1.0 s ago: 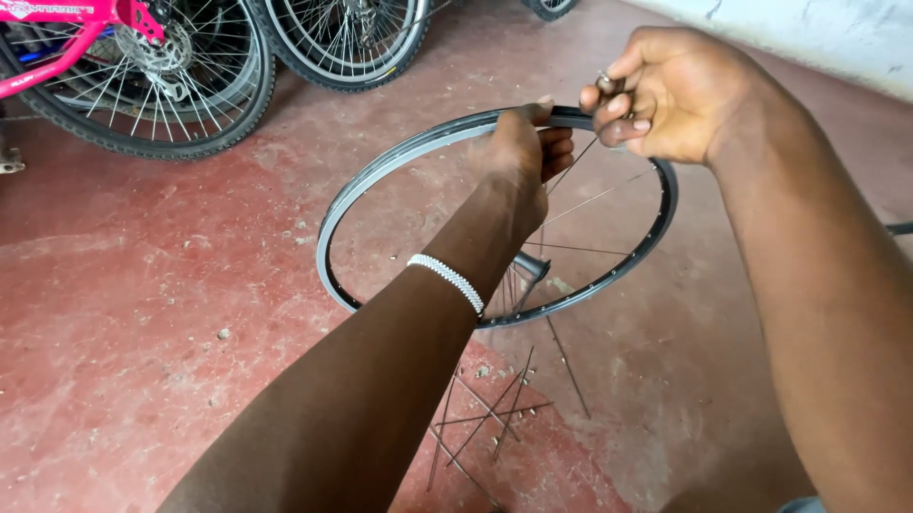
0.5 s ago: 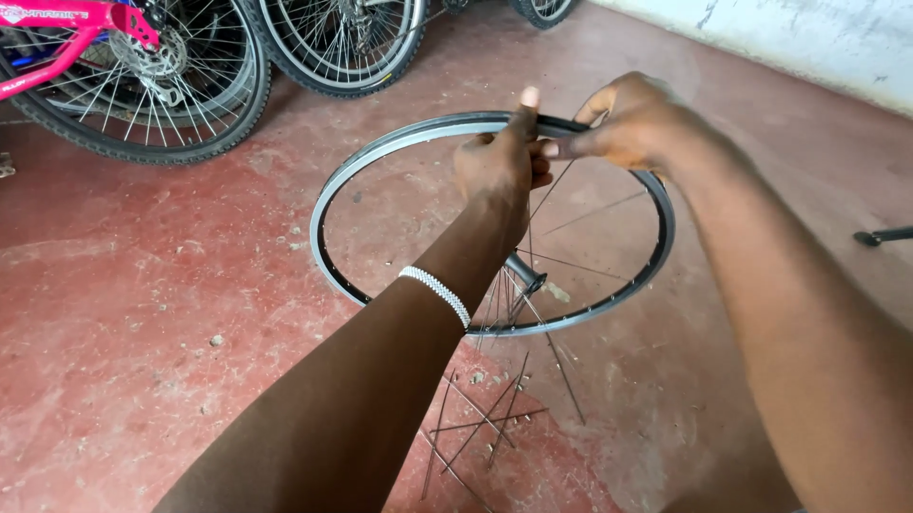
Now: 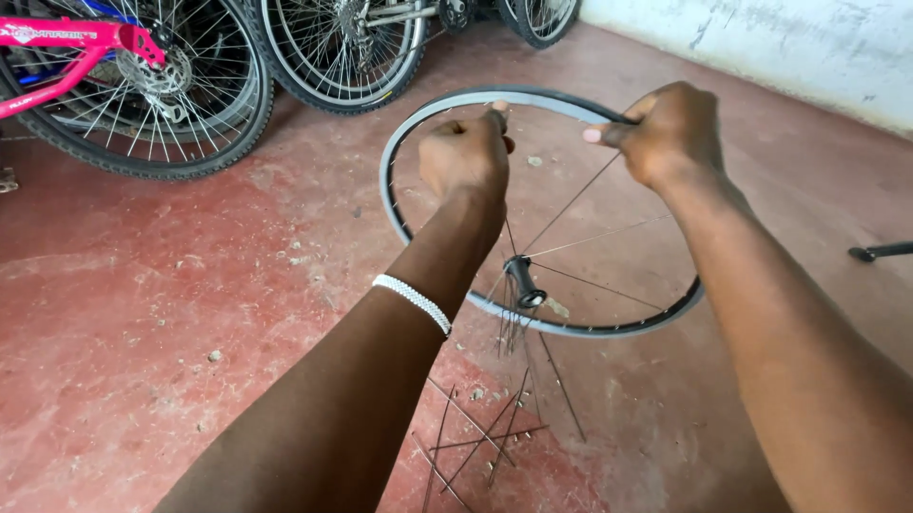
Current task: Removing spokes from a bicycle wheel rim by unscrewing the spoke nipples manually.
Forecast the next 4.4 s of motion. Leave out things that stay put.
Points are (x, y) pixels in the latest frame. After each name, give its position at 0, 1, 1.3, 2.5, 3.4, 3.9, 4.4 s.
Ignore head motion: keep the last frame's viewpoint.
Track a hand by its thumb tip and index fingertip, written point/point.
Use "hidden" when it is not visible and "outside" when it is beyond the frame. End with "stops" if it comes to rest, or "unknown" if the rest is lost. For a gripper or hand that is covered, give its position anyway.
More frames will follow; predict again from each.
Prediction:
bicycle wheel rim with hub and spokes: (545, 212) (526, 235) (505, 235) (493, 230) (534, 240) (529, 241) (514, 238)
left hand: (490, 116)/(499, 137) (524, 159)/(516, 161) (531, 196)/(524, 192) (542, 166)/(550, 169) (496, 162)/(497, 153) (488, 166)/(474, 162) (476, 159)/(488, 167)
right hand: (594, 139)/(616, 146) (572, 169)/(586, 158) (542, 174)/(553, 161) (614, 201)/(621, 182) (596, 148)/(598, 127) (583, 148)/(581, 125) (569, 150)/(570, 133)

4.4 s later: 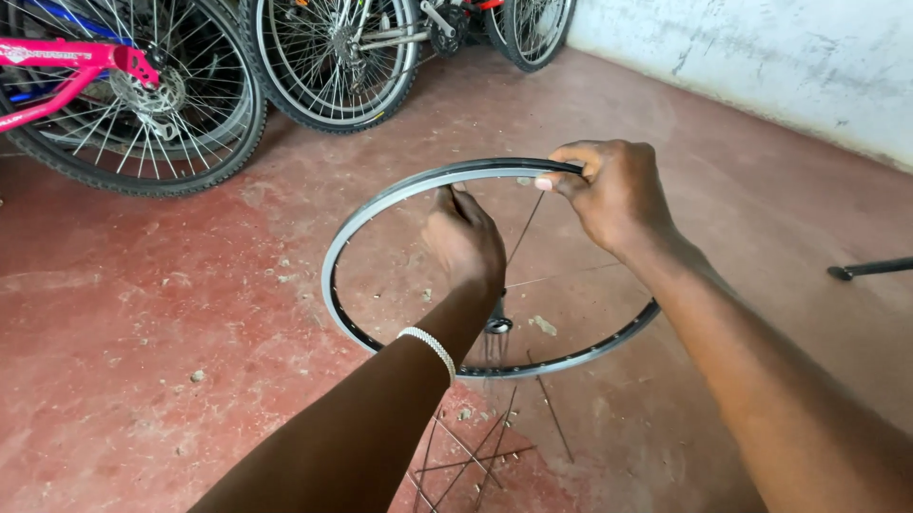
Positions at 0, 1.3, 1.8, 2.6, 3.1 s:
bicycle wheel rim with hub and spokes: (496, 268) (472, 262) stops
left hand: (458, 192)/(470, 198) (452, 173)/(446, 179) (445, 172)/(448, 166) (444, 171)/(444, 181) (445, 167)/(456, 168)

